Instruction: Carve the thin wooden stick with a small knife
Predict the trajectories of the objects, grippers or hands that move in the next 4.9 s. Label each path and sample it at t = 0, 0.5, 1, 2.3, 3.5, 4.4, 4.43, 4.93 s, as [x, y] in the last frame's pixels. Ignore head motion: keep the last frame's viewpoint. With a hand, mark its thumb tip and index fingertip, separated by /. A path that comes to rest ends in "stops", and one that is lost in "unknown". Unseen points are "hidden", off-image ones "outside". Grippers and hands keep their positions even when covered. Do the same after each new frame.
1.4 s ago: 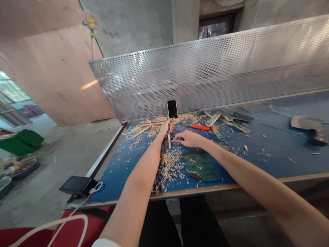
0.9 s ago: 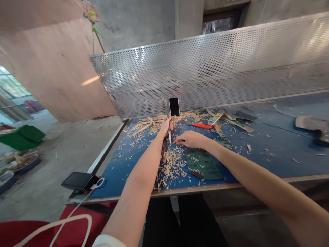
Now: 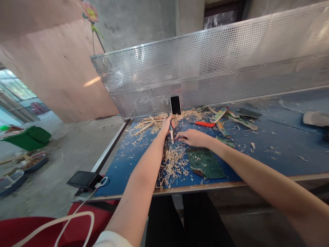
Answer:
right hand: [179, 140]/[177, 141] [178, 142]/[178, 144] [178, 144]/[179, 147] [179, 142]/[176, 141] [180, 143]/[177, 144] stops

